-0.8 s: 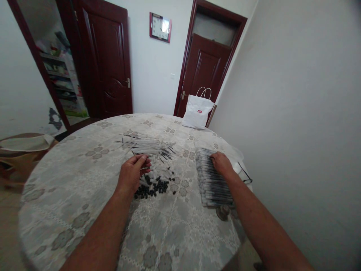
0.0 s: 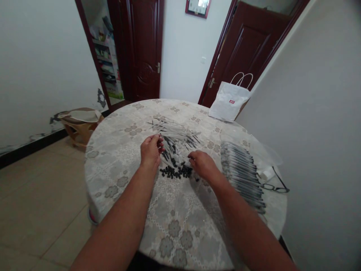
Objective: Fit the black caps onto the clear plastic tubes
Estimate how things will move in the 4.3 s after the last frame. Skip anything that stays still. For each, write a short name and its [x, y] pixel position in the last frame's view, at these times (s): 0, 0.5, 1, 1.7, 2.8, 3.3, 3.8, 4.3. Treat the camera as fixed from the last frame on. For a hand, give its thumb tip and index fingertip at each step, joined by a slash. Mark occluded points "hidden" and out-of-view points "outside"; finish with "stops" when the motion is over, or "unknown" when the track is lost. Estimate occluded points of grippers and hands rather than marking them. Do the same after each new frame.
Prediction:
thin black pen refill: hidden hidden hidden hidden hidden hidden [184, 196] [220, 139]
left hand: [160, 135]/[160, 136] [151, 134]/[152, 135] [153, 135]/[153, 135] [167, 143]/[167, 144] [162, 135]/[166, 139] [174, 139]/[172, 145] [168, 137]/[167, 143] [171, 137]/[171, 140]
right hand: [191, 160]/[189, 158] [171, 164]/[173, 163] [173, 162]/[175, 162] [181, 145]/[180, 150] [189, 165]/[189, 167] [200, 163]/[202, 168] [189, 190]/[188, 191] [218, 153]/[212, 149]

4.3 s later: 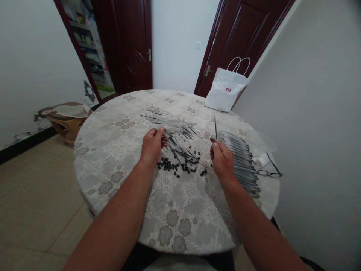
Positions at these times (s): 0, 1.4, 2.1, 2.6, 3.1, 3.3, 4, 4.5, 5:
clear plastic pen tube: [165, 139] [167, 137] [186, 145] [170, 132] [173, 134] [173, 134] [183, 141] stops
thin black pen refill: [215, 129] [189, 145] hidden hidden hidden hidden hidden hidden hidden
small black pen cap: hidden hidden hidden hidden hidden [203, 156] [196, 148] stops
left hand: [165, 129]/[165, 132] [176, 133]/[175, 136] [193, 147]/[192, 147] [169, 131]/[171, 133] [174, 132]/[174, 133] [175, 133]/[176, 134] [189, 141]/[187, 141] [191, 143]/[189, 142] [192, 145]/[190, 144]
right hand: [213, 143]/[208, 139] [201, 154]/[196, 146] [194, 161]/[197, 137] [211, 167]/[207, 165] [207, 171]/[204, 171] [204, 159]/[202, 160] [198, 150]/[197, 148] stops

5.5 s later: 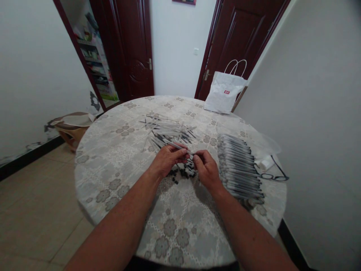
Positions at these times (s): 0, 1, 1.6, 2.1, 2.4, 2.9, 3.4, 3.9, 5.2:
clear plastic pen tube: [182, 149] [182, 150] [180, 150] [184, 151] [199, 140] [199, 142] [179, 150] [181, 150] [183, 155]
left hand: [188, 151]/[187, 149] [189, 152]/[188, 150] [189, 152]/[188, 151] [192, 156]/[191, 155] [191, 174]/[196, 170] [188, 155]/[190, 151] [166, 138]/[164, 135] [171, 138]/[170, 138] [175, 139]/[175, 140]
right hand: [196, 156]/[195, 159] [197, 155]/[194, 163] [194, 158]/[193, 162] [194, 159]/[192, 156] [206, 151]/[204, 149] [205, 153]/[204, 150] [194, 161]/[190, 158] [191, 162]/[187, 157] [194, 161]/[193, 162]

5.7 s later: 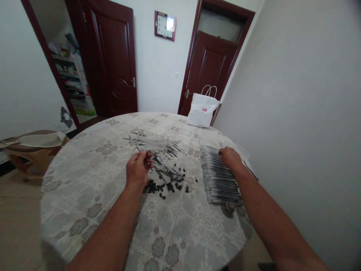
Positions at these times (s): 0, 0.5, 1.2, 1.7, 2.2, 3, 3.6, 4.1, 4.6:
clear plastic pen tube: hidden hidden hidden hidden hidden [145, 158] [171, 183] [161, 160] [162, 158]
thin black pen refill: hidden hidden hidden hidden [162, 165] [192, 181] [184, 180] hidden hidden
left hand: [147, 152]/[147, 153] [134, 151]/[137, 154] [124, 152]/[132, 154] [143, 151]/[146, 154] [158, 156]/[158, 160] [152, 153]/[153, 157] [179, 187]/[176, 190] [166, 161]/[162, 166] [167, 160]/[165, 166]
right hand: [221, 154]/[220, 154] [196, 156]/[194, 155] [157, 167]/[159, 165] [164, 160]/[166, 162] [164, 164]/[164, 165] [198, 169]/[199, 169] [192, 171]/[191, 169] [191, 217]/[192, 220] [177, 167]/[177, 169]

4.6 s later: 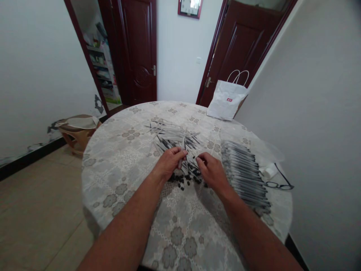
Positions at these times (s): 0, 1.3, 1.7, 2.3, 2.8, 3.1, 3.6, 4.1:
clear plastic pen tube: [183, 148] [165, 142] [167, 144] [172, 145] [177, 150] [173, 147] [175, 148] [176, 149]
left hand: [188, 151]/[185, 157] [164, 136]/[164, 141] [169, 138]/[168, 142] [181, 144]/[180, 147] [179, 145]/[180, 148] [174, 142]/[175, 145] [178, 144]/[177, 147] [180, 146]/[178, 149]
right hand: [198, 160]/[197, 162] [193, 170]/[191, 173] [195, 169]/[194, 171] [203, 163]/[200, 162] [204, 160]/[202, 158] [202, 169]/[197, 169] [196, 172]/[193, 173] [196, 173]/[194, 173]

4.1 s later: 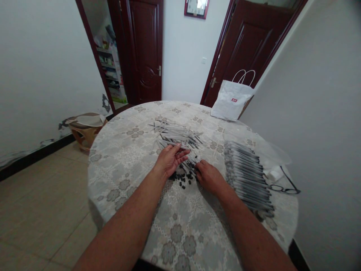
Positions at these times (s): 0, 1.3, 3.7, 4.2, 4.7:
clear plastic pen tube: [178, 148] [186, 152] [187, 156] stops
left hand: [182, 144]/[180, 147] [193, 152]/[190, 150] [196, 156]/[193, 155] stops
right hand: [198, 172]/[196, 172] [200, 160]/[201, 159] [202, 162]/[200, 169] [202, 161]/[200, 169] [200, 163]/[198, 166]

